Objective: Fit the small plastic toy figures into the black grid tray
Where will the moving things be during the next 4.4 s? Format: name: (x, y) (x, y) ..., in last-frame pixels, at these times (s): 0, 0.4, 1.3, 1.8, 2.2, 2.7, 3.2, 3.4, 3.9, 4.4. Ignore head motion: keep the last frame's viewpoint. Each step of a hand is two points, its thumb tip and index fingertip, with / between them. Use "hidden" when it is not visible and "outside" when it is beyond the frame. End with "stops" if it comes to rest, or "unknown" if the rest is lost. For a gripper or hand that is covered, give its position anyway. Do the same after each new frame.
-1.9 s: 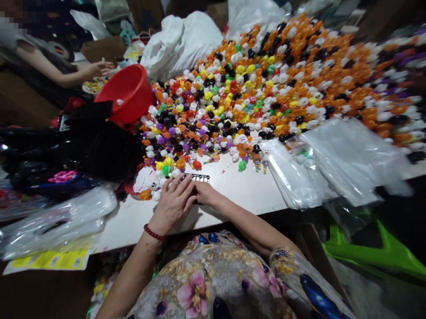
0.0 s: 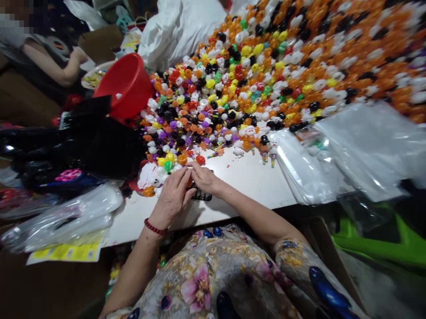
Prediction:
black grid tray: (201, 192) (200, 185) (199, 190) (199, 191) (200, 191) (200, 185) (201, 185) (201, 186) (201, 187) (202, 184)
white toy figure: (238, 152) (238, 153) (193, 167) (192, 167) hidden hidden hidden hidden hidden hidden
orange pumpkin toy figure: hidden hidden hidden hidden hidden (261, 159) (207, 166) (194, 163) (189, 160) hidden
left hand: (192, 189)/(193, 170) (191, 187)/(193, 172) (189, 188)/(189, 171) (190, 188)/(189, 171) (195, 187)/(195, 168) (196, 187)/(196, 170) (193, 181)/(196, 168) (188, 180)/(194, 169) (189, 176)/(191, 160) (193, 177)/(193, 165)
right hand: (189, 171)/(183, 167) (233, 161)/(230, 159) (190, 178)/(190, 173) (196, 177)/(192, 172) (190, 182)/(186, 177) (261, 166)/(264, 165) (214, 164)/(210, 165) (197, 164)/(196, 165) (186, 160)/(187, 170) (223, 155)/(222, 154)

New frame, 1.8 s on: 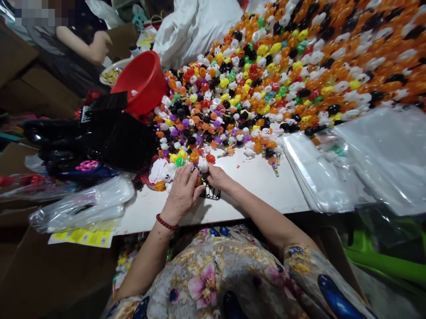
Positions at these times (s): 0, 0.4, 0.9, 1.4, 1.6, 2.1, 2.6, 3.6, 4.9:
orange pumpkin toy figure: hidden hidden (274, 161) (218, 165) (206, 161) (201, 158) hidden hidden hidden
white toy figure: hidden hidden hidden hidden hidden hidden hidden (222, 158) (204, 157)
left hand: (201, 185)/(200, 169) (206, 185)/(208, 166) (206, 185)/(207, 168) (204, 179)/(207, 166) (200, 177)/(206, 167) (201, 173)/(204, 157) (204, 175)/(205, 163) (204, 174)/(203, 162) (199, 171)/(202, 157)
right hand: (205, 175)/(202, 170) (199, 180)/(196, 175) (273, 169)/(277, 168) (226, 164)/(221, 164) (209, 162)/(207, 163) (198, 157)/(198, 167) (235, 154)/(234, 154) (213, 167)/(213, 164) (200, 167)/(200, 168)

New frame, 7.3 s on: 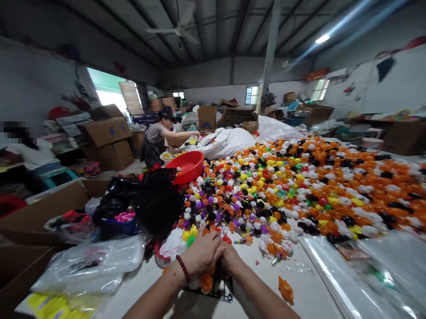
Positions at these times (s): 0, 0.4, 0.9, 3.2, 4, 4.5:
black grid tray: (216, 286) (216, 287) (217, 281) (221, 280) (217, 276) (214, 274)
white skull toy figure: hidden hidden hidden hidden (289, 249) (231, 277)
left hand: (224, 247)/(222, 248) (224, 249)/(223, 245) (221, 247)/(223, 232) (218, 249)/(222, 242) outside/(223, 299) outside/(216, 300)
right hand: (213, 252)/(208, 253) (213, 252)/(207, 249) (214, 255)/(211, 259) (210, 250)/(207, 250) (277, 259)/(279, 258) (217, 295)/(218, 290)

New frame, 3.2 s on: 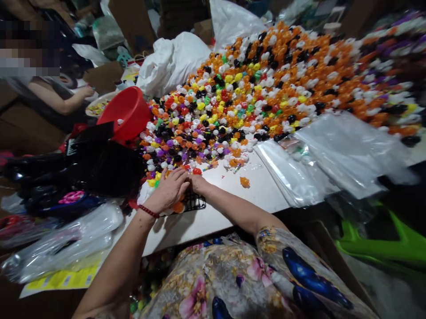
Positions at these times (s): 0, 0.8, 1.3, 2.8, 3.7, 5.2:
red toy figure: (197, 172) (197, 172) (197, 172) (197, 172) (197, 172) (213, 206)
white skull toy figure: hidden (243, 157) (198, 197) (181, 208) stops
left hand: (186, 181)/(189, 175) (200, 219)/(201, 207) (194, 221)/(196, 210) (194, 220)/(191, 207) (193, 220)/(189, 207) (208, 202)/(214, 204)
right hand: (184, 184)/(182, 184) (238, 168)/(240, 166) (194, 208)/(196, 205) (233, 163)/(231, 159) (218, 170)/(215, 165) (223, 213)/(217, 197)

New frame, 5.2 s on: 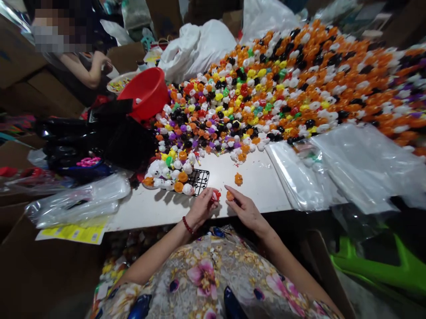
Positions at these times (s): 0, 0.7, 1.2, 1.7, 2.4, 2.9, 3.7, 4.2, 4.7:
red toy figure: (216, 195) (217, 201) (227, 202) (252, 175) hidden hidden (245, 147) stops
orange toy figure: (238, 179) (238, 179) (238, 179) (230, 172) (219, 164) (225, 171) (233, 177) (228, 169) (228, 169)
toy stem with orange collar: (230, 196) (224, 202) (236, 203) (261, 176) (258, 169) (256, 163) stops
toy stem with black collar: hidden hidden hidden hidden (231, 147) (234, 166) (237, 177) (236, 173) (235, 170)
toy stem with purple collar: hidden hidden hidden hidden hidden hidden (237, 150) (237, 150) (228, 159)
left hand: (214, 189)/(218, 193) (219, 191)/(214, 204) (224, 192)/(222, 203) (243, 181)/(246, 175) (218, 159)/(219, 164) (225, 163)/(227, 172) (232, 172)/(232, 177) (220, 164)/(218, 164) (216, 159)/(218, 168)
right hand: (226, 201)/(222, 187) (225, 208)/(222, 203) (229, 204)/(229, 204) (261, 173)/(257, 171) (230, 150)/(228, 150) (235, 162)/(238, 165) (233, 162)/(231, 156) (225, 160)/(222, 158) (229, 155)/(232, 157)

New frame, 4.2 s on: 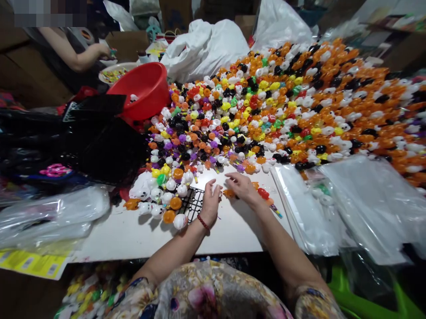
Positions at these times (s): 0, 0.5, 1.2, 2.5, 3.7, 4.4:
white ghost toy figure: (216, 188) (219, 193) (222, 196) hidden (223, 211) (223, 211)
toy stem with purple collar: (240, 168) (231, 182) (232, 193) (233, 211) stops
left hand: (220, 184)/(217, 182) (217, 182)/(217, 190) (219, 183)/(219, 194) (223, 190)/(221, 201) (220, 186)/(220, 185) (222, 188)/(223, 190)
right hand: (226, 180)/(222, 176) (232, 177)/(234, 178) (232, 191)/(232, 192) (218, 176)/(217, 174) (229, 199)/(227, 187) (234, 199)/(227, 193)

